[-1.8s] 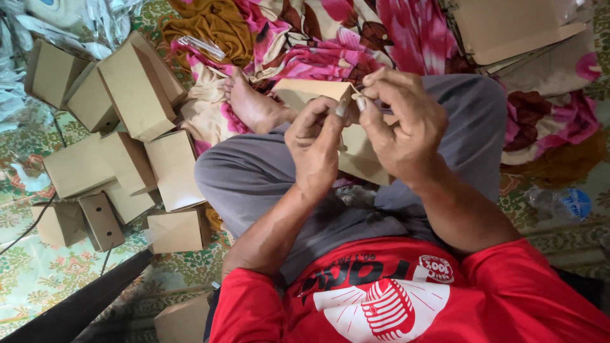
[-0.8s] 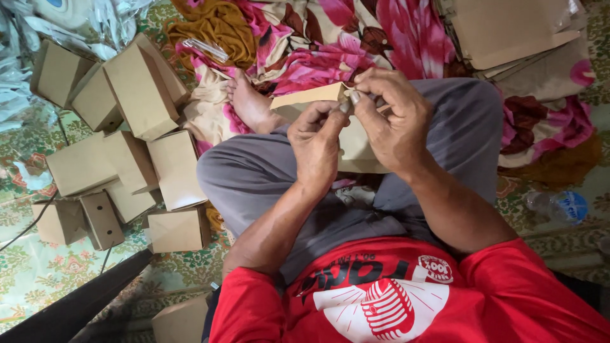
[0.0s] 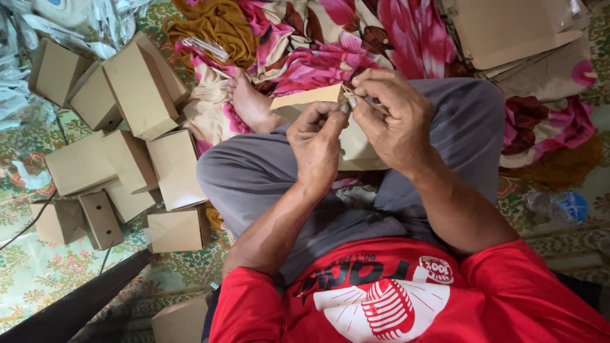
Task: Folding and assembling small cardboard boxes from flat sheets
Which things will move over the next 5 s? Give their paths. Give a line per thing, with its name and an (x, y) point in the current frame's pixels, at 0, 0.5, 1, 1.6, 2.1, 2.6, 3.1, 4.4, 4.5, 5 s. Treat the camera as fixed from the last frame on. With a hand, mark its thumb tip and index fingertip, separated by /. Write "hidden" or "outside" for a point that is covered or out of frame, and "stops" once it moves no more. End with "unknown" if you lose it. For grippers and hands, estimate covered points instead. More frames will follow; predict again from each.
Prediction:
left hand: (344, 107)/(344, 110) (343, 107)/(343, 113) (331, 103)/(340, 111) (334, 103)/(340, 106) (342, 101)/(344, 110) (343, 104)/(343, 110) (340, 102)/(343, 109) (342, 108)/(336, 103) stops
right hand: (354, 93)/(356, 90) (355, 95)/(356, 93) (357, 94)/(357, 91) (358, 95)/(357, 90) (357, 93)/(354, 75) (357, 94)/(353, 79) (351, 94)/(349, 77) (356, 93)/(354, 79) (355, 94)/(355, 81) (368, 98)/(369, 74)

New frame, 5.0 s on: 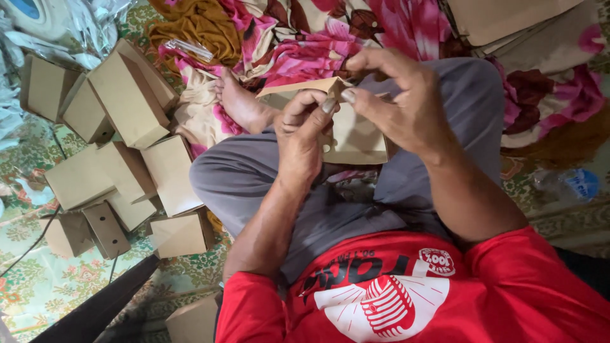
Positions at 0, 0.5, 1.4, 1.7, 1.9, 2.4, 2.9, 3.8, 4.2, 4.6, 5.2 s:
right hand: (352, 90)/(351, 65) (354, 84)/(352, 75) (346, 87)/(344, 79) (344, 89)/(343, 82) (342, 89)/(341, 84) (339, 90)/(339, 81) (340, 89)/(341, 80) (340, 88)/(341, 78) (340, 86)/(338, 82) (336, 91)/(333, 84) (344, 80)/(336, 72)

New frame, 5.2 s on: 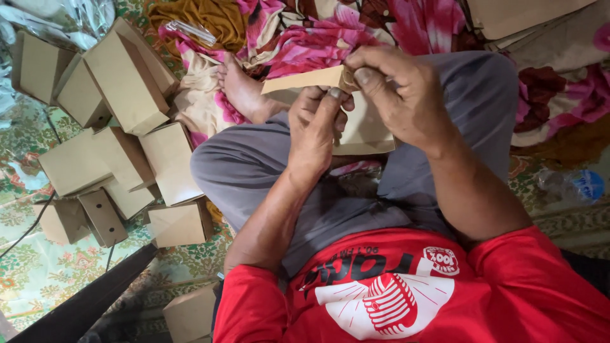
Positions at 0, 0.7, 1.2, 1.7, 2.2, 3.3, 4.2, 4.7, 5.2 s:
small brown cardboard box: (349, 113) (348, 112) (344, 115) (343, 114) (343, 115) (352, 118) (358, 117) (348, 88) (374, 79)
left hand: (336, 89)/(340, 95) (332, 84)/(333, 92) (334, 86)/(337, 95) (334, 86)/(335, 90) (337, 85)/(340, 91) (342, 92)/(346, 102) (352, 102)/(346, 125) (370, 145)/(379, 132) (394, 147)/(392, 144)
right hand: (357, 71)/(348, 62) (349, 87)/(345, 69) (350, 98)/(345, 70) (352, 89)/(350, 71) (348, 90)/(352, 69) (347, 79)/(353, 70) (364, 81)/(355, 76) (398, 53)/(384, 56) outside

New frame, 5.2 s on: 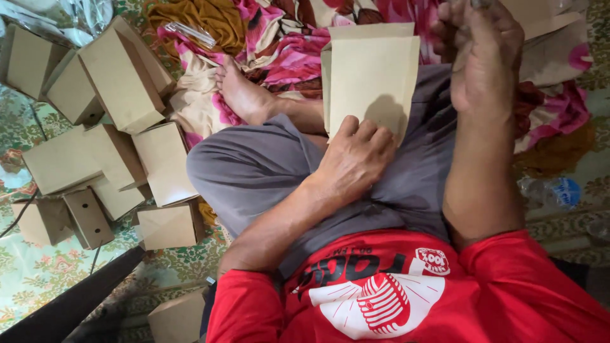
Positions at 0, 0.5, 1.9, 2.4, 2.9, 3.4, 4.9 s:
small brown cardboard box: (370, 84) (404, 103) (363, 89) (350, 105) (340, 106) (318, 72) (288, 85)
left hand: (388, 150)/(386, 147) (422, 172)/(422, 165) (389, 145)/(396, 141) (390, 128)/(385, 127) (342, 105)/(366, 121) (348, 104)/(356, 130) (310, 88)/(324, 97)
right hand: (465, 4)/(455, 12) (470, 37)/(473, 22) (439, 23)/(400, 41) (411, 47)/(373, 67) (387, 89)/(356, 88) (393, 91)/(364, 83) (352, 87)/(351, 82)

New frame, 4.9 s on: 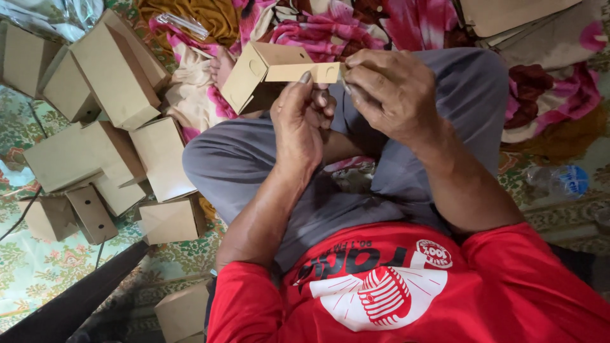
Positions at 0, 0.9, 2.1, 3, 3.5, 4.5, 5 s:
small brown cardboard box: (282, 76) (342, 77) (334, 46) (335, 53) (333, 54) (328, 50) (329, 44)
left hand: (305, 78)/(321, 88) (339, 87)/(354, 97) (353, 97)/(360, 84) (333, 85)/(329, 96) (337, 86)/(327, 98) (289, 57)/(282, 48) (286, 65)/(273, 43)
right hand: (349, 76)/(347, 72) (396, 39)/(393, 30) (381, 56)/(379, 33) (386, 60)/(372, 62) (380, 67)/(364, 50) (369, 67)/(361, 39) (364, 34)/(358, 16)

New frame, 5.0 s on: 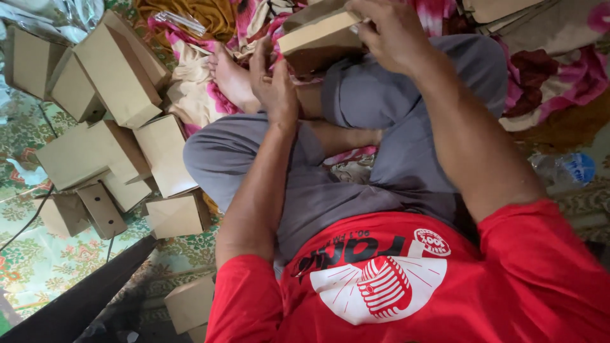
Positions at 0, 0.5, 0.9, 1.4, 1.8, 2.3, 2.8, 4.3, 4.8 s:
small brown cardboard box: (320, 36) (318, 38) (320, 44) (319, 45) (318, 40) (336, 63) (341, 108) (346, 109) (356, 110)
left hand: (279, 60)/(265, 38) (276, 36)/(261, 16) (281, 38)/(280, 30) (282, 35)/(278, 29) (293, 32)/(281, 32) (299, 84)/(285, 59) (310, 107)/(296, 90) (306, 106)/(298, 93) (321, 115)/(305, 92)

